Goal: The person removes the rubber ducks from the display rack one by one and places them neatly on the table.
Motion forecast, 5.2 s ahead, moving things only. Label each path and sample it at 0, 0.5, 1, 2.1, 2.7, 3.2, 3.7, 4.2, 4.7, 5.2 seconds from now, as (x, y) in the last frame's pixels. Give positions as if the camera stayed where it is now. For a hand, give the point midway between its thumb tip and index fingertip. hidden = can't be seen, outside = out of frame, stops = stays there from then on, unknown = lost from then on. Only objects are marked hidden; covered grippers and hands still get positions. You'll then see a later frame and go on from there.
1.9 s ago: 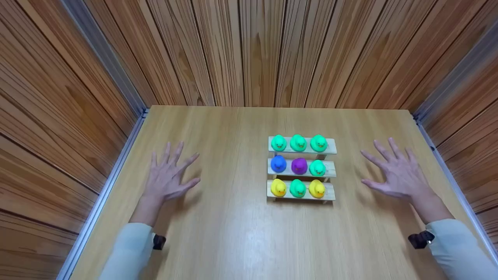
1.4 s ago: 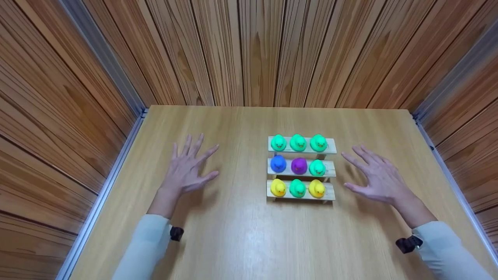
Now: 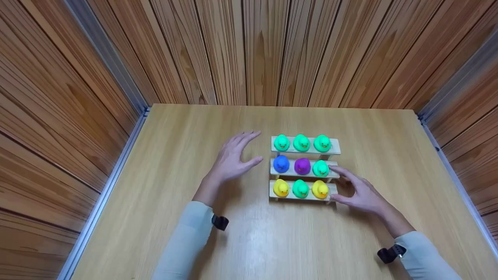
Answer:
green rubber duck: (282, 143) (282, 143) (282, 143) (280, 142) (274, 140) (260, 139) (250, 140) (249, 145) (248, 154) (250, 160)
left hand: (265, 145) (274, 142) (285, 141) (284, 142) (278, 140) (265, 139) (255, 140) (253, 145) (253, 153) (255, 158)

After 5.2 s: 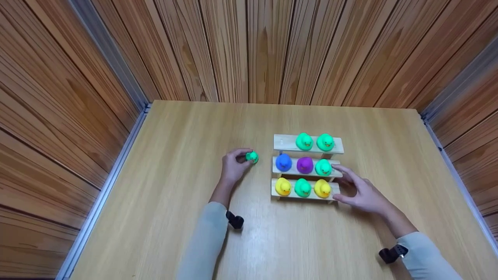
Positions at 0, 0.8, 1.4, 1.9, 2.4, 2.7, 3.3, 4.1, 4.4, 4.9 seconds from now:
left hand: (257, 156) (257, 157) (257, 153) (265, 146) (279, 142) (288, 140) (302, 138) (314, 140) stops

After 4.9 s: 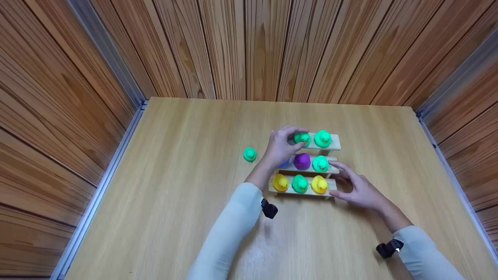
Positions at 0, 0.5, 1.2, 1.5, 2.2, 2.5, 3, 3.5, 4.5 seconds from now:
green rubber duck: (302, 138) (299, 137) (287, 136) (279, 135) (264, 134) (257, 135) (245, 137) (240, 143) (237, 153)
left hand: (310, 138) (307, 137) (295, 133) (287, 133) (272, 133) (264, 134) (252, 137) (246, 142) (243, 152)

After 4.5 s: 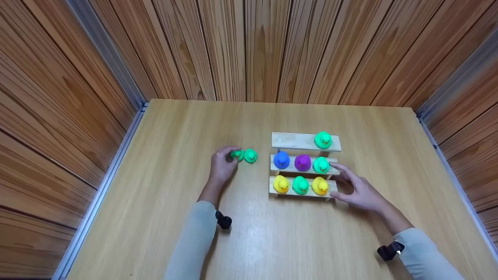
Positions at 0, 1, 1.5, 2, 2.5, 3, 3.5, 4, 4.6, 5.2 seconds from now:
left hand: (243, 154) (243, 156) (244, 156) (245, 155) (249, 146) (265, 140) (280, 138) (292, 137) (302, 134) (315, 135)

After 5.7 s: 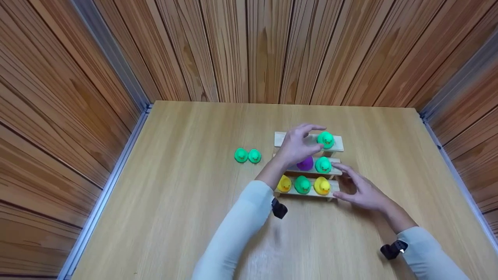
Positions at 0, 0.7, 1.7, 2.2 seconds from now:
green rubber duck: (325, 140) (325, 140) (326, 141) (315, 135)

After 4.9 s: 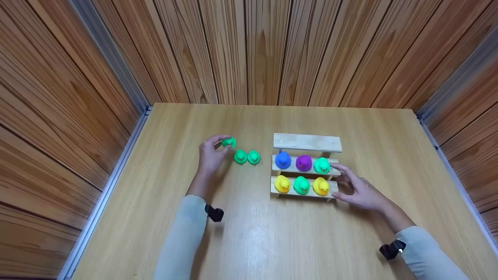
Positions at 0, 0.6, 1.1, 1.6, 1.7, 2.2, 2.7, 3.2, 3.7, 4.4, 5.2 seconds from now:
green rubber duck: (229, 142) (228, 152) (227, 156) stops
left hand: (235, 142) (234, 151) (233, 155) (233, 156) (233, 156) (229, 153) (242, 149) (254, 153) (271, 156) (285, 160) (289, 162)

